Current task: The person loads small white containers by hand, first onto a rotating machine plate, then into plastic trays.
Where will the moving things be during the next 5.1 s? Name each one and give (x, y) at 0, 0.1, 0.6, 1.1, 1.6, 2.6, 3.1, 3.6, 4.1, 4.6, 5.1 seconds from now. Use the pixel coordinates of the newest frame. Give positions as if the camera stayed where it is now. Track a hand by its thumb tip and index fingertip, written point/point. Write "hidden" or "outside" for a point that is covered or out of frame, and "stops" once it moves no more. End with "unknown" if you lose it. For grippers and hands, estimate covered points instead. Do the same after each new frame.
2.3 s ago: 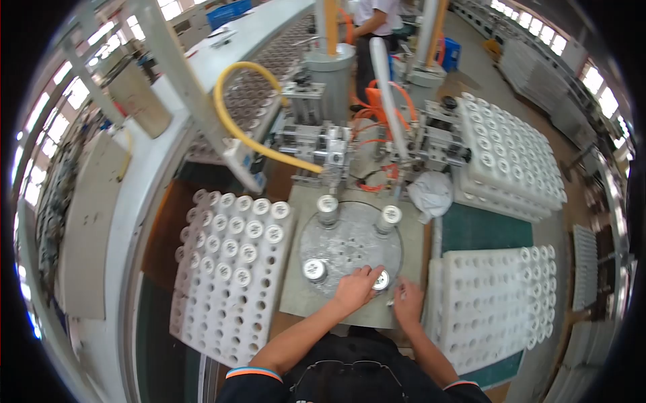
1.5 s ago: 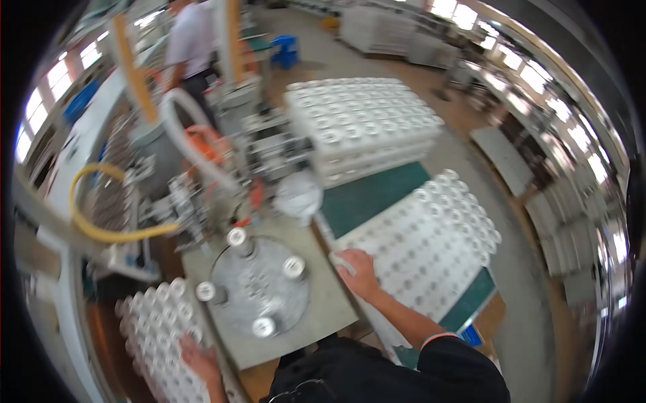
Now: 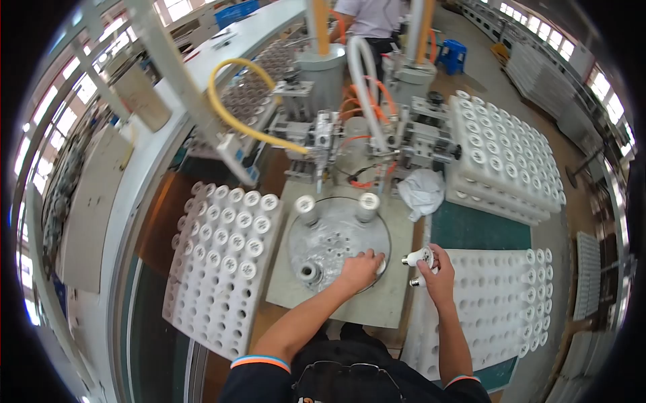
white round container: (380, 266) (348, 279) (186, 273) hidden hidden hidden hidden hidden hidden hidden hidden
white round container: (305, 206) (305, 206) (305, 206) (305, 206) (305, 206) (305, 206) (296, 286) (179, 267) (180, 263) hidden hidden
white round container: (420, 258) (387, 258) (347, 253) (332, 197) (332, 197) (332, 197) (332, 197) (332, 197) (332, 197) (332, 197) (333, 273)
white round container: (420, 280) hidden hidden hidden hidden (303, 204) stops
white round container: hidden hidden hidden hidden hidden hidden (338, 263) (316, 199) stops
white round container: hidden hidden hidden hidden hidden hidden hidden hidden hidden (295, 269) (314, 198)
left hand: (371, 275)/(380, 253) (336, 292)/(340, 266) (172, 277)/(159, 261) (179, 275)/(163, 254) (211, 279)/(207, 263) (366, 279)/(367, 260) (296, 299)/(295, 272) (184, 277)/(171, 260) (224, 311)/(216, 287) (238, 306)/(221, 279) (362, 293)/(368, 272)
right hand: (418, 265)/(428, 248) (369, 266)/(380, 247) (295, 269)/(306, 244) (355, 299)/(364, 288) (283, 258)/(277, 247) (520, 333)/(535, 327) (333, 273)/(341, 249) (305, 275)/(315, 248) (311, 271)/(310, 253) (290, 275)/(287, 254) (522, 298)/(535, 293)

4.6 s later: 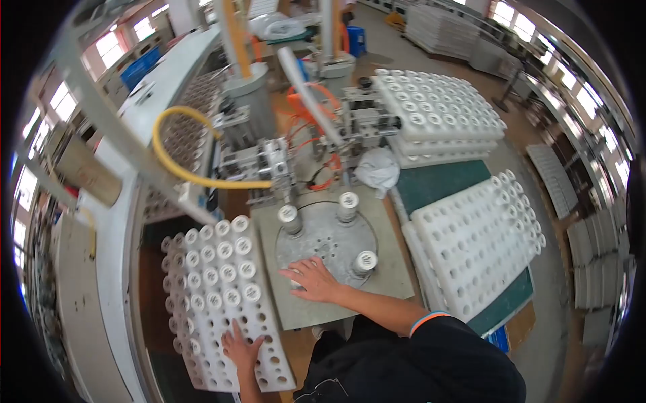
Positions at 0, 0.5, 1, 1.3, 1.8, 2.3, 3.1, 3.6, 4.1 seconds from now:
white round container: (348, 201) (348, 201) (366, 260) (330, 288) (196, 323) (199, 342) stops
white round container: (297, 282) (287, 211) (287, 211) (287, 211) (287, 211) (287, 211) hidden hidden (257, 328)
white round container: hidden hidden (509, 202) (346, 251) (305, 216) stops
white round container: hidden hidden hidden hidden hidden hidden hidden (479, 169) (285, 280)
left hand: (262, 342)/(233, 324) (368, 273)/(364, 253) (364, 272)/(362, 244) (336, 300)/(326, 275) (209, 330)/(188, 317) (227, 345)/(204, 329) (373, 265)/(370, 255) (367, 267)/(364, 242) (264, 336)/(240, 323)
right hand: (298, 287)/(287, 269) (505, 216)/(513, 207) (502, 206)/(514, 194) (350, 261)/(347, 236) (312, 285)/(308, 255) (291, 277)/(279, 267) (489, 190)/(499, 179) (470, 178)/(476, 164) (302, 282)/(290, 262)

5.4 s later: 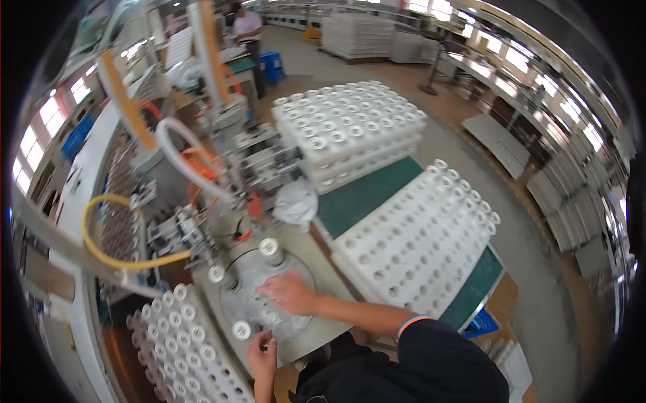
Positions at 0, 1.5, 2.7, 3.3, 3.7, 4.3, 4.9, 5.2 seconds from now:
white round container: (268, 247) (207, 398) hidden hidden hidden hidden hidden hidden
white round container: (216, 273) (216, 273) hidden (306, 286) hidden hidden hidden hidden
white round container: (241, 329) (241, 329) (241, 329) (241, 329) (300, 300) (219, 379) (228, 390) (228, 390)
white round container: hidden (260, 314) (218, 272) stops
white round container: hidden hidden hidden hidden (382, 211) (250, 324) (217, 277) (217, 277)
left hand: (276, 341)/(267, 332) (230, 393)/(205, 386) (276, 340)/(264, 330) (307, 309)/(297, 299) (304, 313)/(289, 293) (230, 383)/(207, 375) (248, 396)/(219, 382) (253, 378)/(241, 369)
right hand: (278, 301)/(265, 288) (250, 337)/(230, 323) (277, 304)/(266, 287) (452, 198)/(459, 185) (377, 222)/(376, 201) (251, 339)/(231, 320) (250, 334)/(233, 323) (235, 341)/(215, 330)

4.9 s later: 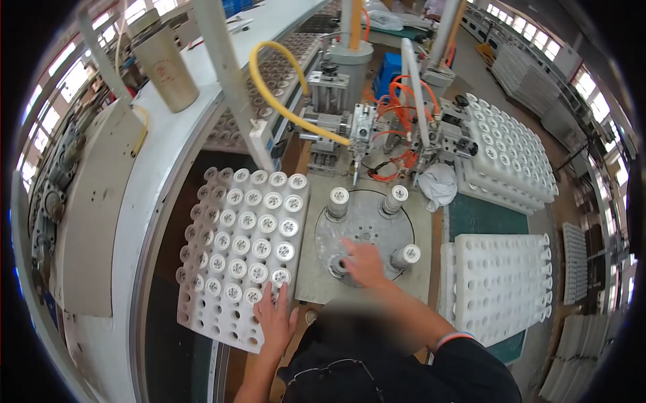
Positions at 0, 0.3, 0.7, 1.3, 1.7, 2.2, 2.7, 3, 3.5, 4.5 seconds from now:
white round container: (410, 254) (410, 254) (420, 262) hidden hidden hidden hidden hidden hidden hidden
white round container: (399, 194) (399, 194) (399, 194) (399, 194) (380, 279) (190, 314) hidden hidden hidden hidden
white round container: (339, 197) (339, 197) (339, 197) (339, 197) (339, 197) (339, 197) (339, 197) (339, 197) (387, 266) hidden
white round container: hidden hidden hidden (347, 195) (347, 195) (347, 195) (347, 195) (347, 195) (347, 195) (400, 272)
white round container: hidden hidden hidden hidden (437, 258) (343, 193) stops
left hand: (295, 314)/(284, 286) (325, 302)/(323, 287) (410, 274)/(412, 254) (408, 270)/(406, 242) (386, 293)/(389, 267) (195, 322)/(175, 306) (189, 313)/(167, 293) (196, 308)/(180, 292) (414, 279)/(417, 258) (399, 287)/(401, 261)
right hand: (347, 261)/(344, 241) (325, 258)/(317, 236) (512, 272)/(517, 265) (541, 302)/(551, 297) (443, 266)/(453, 245) (341, 266)/(344, 238) (376, 275)/(377, 262) (324, 254)/(317, 238) (498, 276)/(508, 265) (511, 276)/(523, 264)

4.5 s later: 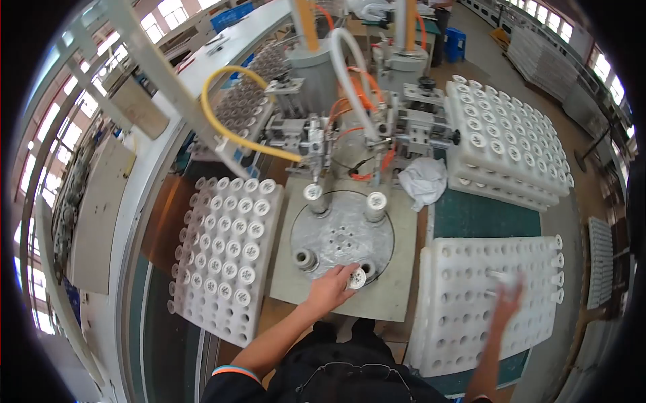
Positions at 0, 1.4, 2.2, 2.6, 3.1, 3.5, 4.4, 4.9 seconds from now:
white round container: (356, 278) (242, 297) stops
white round container: (313, 193) (313, 193) (313, 193) (389, 254) (156, 318) (155, 302) hidden hidden
white round container: (502, 277) (376, 212) (376, 212) (376, 212) (376, 212) (376, 212) (376, 212) hidden
white round container: hidden hidden hidden (558, 275) (321, 249) (322, 200) stops
white round container: hidden hidden hidden hidden hidden hidden (572, 256) (554, 242)
left hand: (351, 294)/(354, 267) (224, 301)/(219, 288) (362, 278)/(358, 260) (360, 285)/(361, 258) (242, 331)/(227, 310) (199, 312)/(186, 296) (359, 284)/(359, 259) (361, 283)/(359, 267)
right hand: (500, 290)/(516, 277) (286, 259)/(277, 241) (553, 282)/(563, 275) (553, 274)/(564, 270) (299, 265)/(294, 243) (317, 271)/(322, 245) (447, 241)/(450, 225) (549, 246)/(563, 239)

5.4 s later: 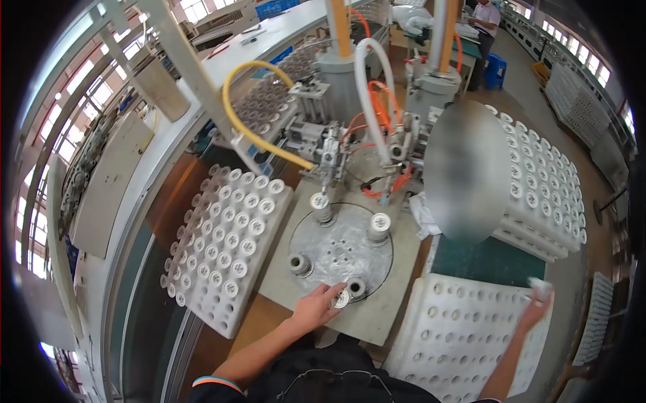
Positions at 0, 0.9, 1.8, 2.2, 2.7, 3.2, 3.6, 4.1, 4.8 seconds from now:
white round container: (341, 298) (198, 290) hidden hidden hidden hidden hidden hidden hidden
white round container: (319, 203) (319, 203) (319, 203) (319, 203) (249, 306) (197, 299) hidden hidden hidden
white round container: (540, 287) (337, 205) (337, 205) (337, 205) (389, 221) (231, 307) (226, 309) (226, 309) hidden
white round container: hidden hidden (294, 210) (294, 210) (294, 210) (294, 210) (294, 210) (380, 222) (184, 324)
left hand: (338, 312)/(342, 286) (202, 306)/(190, 281) (355, 299)/(363, 281) (350, 293)/(357, 275) (268, 317)/(259, 293) (214, 315)/(201, 290) (208, 329)/(195, 317) (202, 313)/(209, 309) (190, 311)/(193, 305)
right hand: (534, 290)/(547, 284) (307, 279)/(315, 257) (379, 269)/(383, 256) (409, 262)/(413, 250) (373, 233)/(383, 212) (224, 316)/(214, 296) (275, 289)/(274, 271) (374, 229)/(388, 212) (202, 336)/(194, 314)

